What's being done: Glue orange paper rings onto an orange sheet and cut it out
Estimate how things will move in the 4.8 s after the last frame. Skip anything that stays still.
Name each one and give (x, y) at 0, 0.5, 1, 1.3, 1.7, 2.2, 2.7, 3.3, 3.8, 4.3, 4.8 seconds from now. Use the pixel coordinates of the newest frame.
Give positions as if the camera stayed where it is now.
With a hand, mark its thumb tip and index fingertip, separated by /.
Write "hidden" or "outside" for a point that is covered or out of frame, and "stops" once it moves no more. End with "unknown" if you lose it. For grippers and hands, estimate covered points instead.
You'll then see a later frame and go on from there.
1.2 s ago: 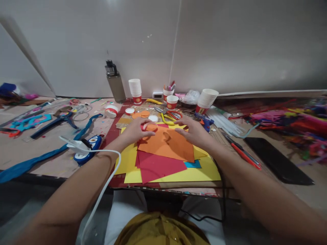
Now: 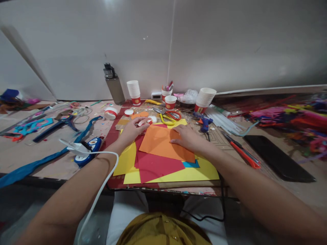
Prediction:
orange paper sheet: (166, 143) (168, 144) (168, 146) (168, 147) (169, 146) (174, 122) (165, 133) (158, 148) (161, 146) (166, 144) (165, 145)
orange paper ring: (144, 122) (144, 121) (143, 121) (140, 124) hidden hidden hidden (151, 127) stops
left hand: (150, 124)/(148, 119) (149, 121)/(148, 117) (148, 120)/(147, 115) (147, 125)/(144, 122) (153, 126)/(152, 118) (153, 127)/(154, 124) (155, 131)/(157, 130) (151, 136)/(152, 132) (164, 155)/(164, 144) (164, 162)/(163, 150) (162, 162)/(162, 151)
right hand: (171, 141)/(172, 131) (176, 130)/(178, 133) (174, 129)/(175, 131) (175, 131)/(173, 127) (175, 130)/(173, 127) (186, 120)/(191, 109) (188, 131)/(179, 122) (180, 143)/(172, 143) (182, 148)/(177, 146) (179, 159)/(170, 145) (175, 158)/(169, 147)

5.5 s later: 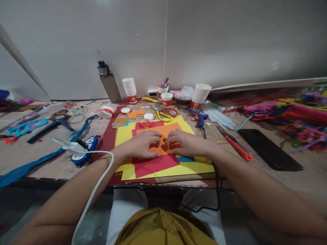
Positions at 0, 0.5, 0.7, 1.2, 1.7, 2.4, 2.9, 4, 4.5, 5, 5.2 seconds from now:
blue hot glue gun: (200, 117) (200, 117) (200, 117) (200, 117) (200, 117) (200, 117) (200, 117) (210, 109) (212, 113) (201, 134) (196, 137)
left hand: (159, 156)/(159, 148) (158, 154)/(158, 148) (159, 155)/(161, 148) (165, 152)/(160, 147) (165, 150)/(160, 146) (164, 146)/(171, 146) (163, 146)/(172, 145) (164, 146)/(175, 144) (164, 146)/(174, 143) (165, 144)/(173, 142) (166, 144)/(172, 141)
right hand: (170, 152)/(170, 151) (171, 150)/(171, 152) (171, 151)/(170, 152) (175, 148)/(171, 148) (182, 142)/(182, 144) (186, 136)/(186, 139) (184, 139)/(184, 138) (202, 118)/(204, 116) (205, 125)/(204, 119) (204, 147)/(198, 126) (200, 148)/(194, 129)

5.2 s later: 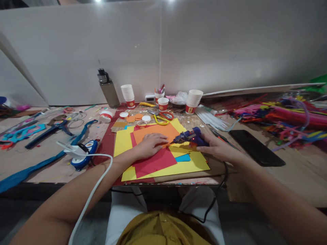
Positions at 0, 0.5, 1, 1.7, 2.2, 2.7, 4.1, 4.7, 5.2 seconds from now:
blue hot glue gun: (190, 137) (187, 138) (193, 137) (195, 138) (198, 138) (188, 140) (180, 142) (174, 143) (174, 146)
left hand: (163, 146)/(169, 143) (163, 146)/(168, 141) (164, 146)/(168, 144) (163, 147)/(168, 144) (163, 147)/(168, 144) (161, 147)/(167, 144) (157, 149)/(163, 145) (151, 154)/(159, 145) (149, 151)/(158, 145)
right hand: (195, 148)/(188, 131) (192, 147)/(185, 134) (197, 144)/(191, 133) (198, 145)/(195, 139) (199, 145)/(196, 134) (191, 148)/(186, 139) (184, 149)/(180, 143) (177, 151)/(173, 145) (178, 153)/(174, 147)

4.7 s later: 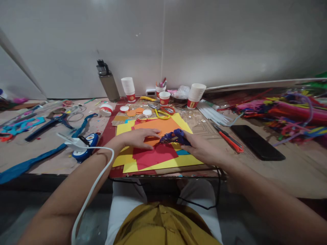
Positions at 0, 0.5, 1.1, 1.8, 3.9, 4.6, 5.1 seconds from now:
orange paper sheet: (159, 131) (159, 131) (159, 131) (159, 131) (158, 117) (155, 120) (156, 123)
blue hot glue gun: (176, 137) (176, 139) (168, 140) (156, 142) hidden hidden hidden
left hand: (152, 148)/(160, 139) (151, 145)/(159, 139) (145, 145)/(156, 138) (141, 136)/(154, 136) (142, 119)/(145, 116) (144, 112)/(143, 108) (144, 110)/(145, 108)
right hand: (179, 145)/(175, 139) (180, 147)/(176, 140) (174, 148)/(171, 143) (163, 150)/(156, 142) (183, 116)/(180, 116) (166, 109)/(165, 111) (161, 108)/(162, 112)

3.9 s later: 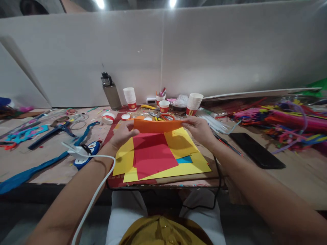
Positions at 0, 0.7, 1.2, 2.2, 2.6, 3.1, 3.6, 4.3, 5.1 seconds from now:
orange paper sheet: (158, 125) (152, 124) (153, 127) (152, 123) (155, 125) (161, 117) (164, 119) (158, 119) (156, 124)
left hand: (143, 128)/(145, 124) (144, 121)/(144, 117) (145, 120)/(145, 117) (131, 114)/(134, 115) (142, 127)/(143, 123) (139, 127)/(143, 131) (143, 119)/(144, 124) (142, 121)/(144, 122) (138, 118)/(141, 119)
right hand: (182, 124)/(179, 124) (166, 118)/(164, 120) (160, 118)/(161, 121) (168, 122)/(167, 122) (174, 118)/(175, 116) (181, 110)/(180, 112) (182, 110)/(179, 114) (170, 124)/(170, 126) (173, 119)/(170, 125)

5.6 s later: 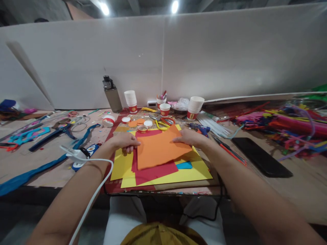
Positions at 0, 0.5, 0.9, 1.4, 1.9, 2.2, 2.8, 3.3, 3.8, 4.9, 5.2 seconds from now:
orange paper ring: (143, 129) (142, 129) (142, 121) (164, 136) stops
left hand: (144, 144)/(135, 148) (141, 132)/(142, 126) (140, 125)/(142, 126) (160, 138)/(160, 140) (162, 141)/(160, 141) (163, 143)/(163, 134) (163, 142)/(162, 138) (163, 138)/(162, 137) (162, 138)/(162, 139) (162, 139)/(162, 137) (162, 139)/(162, 135)
right hand: (171, 141)/(177, 141) (170, 137)/(176, 139) (174, 131)/(179, 136) (173, 135)/(172, 135) (172, 136)/(171, 137) (168, 139)/(167, 132) (170, 141)/(168, 136) (166, 140)/(165, 137) (167, 139)/(166, 134) stops

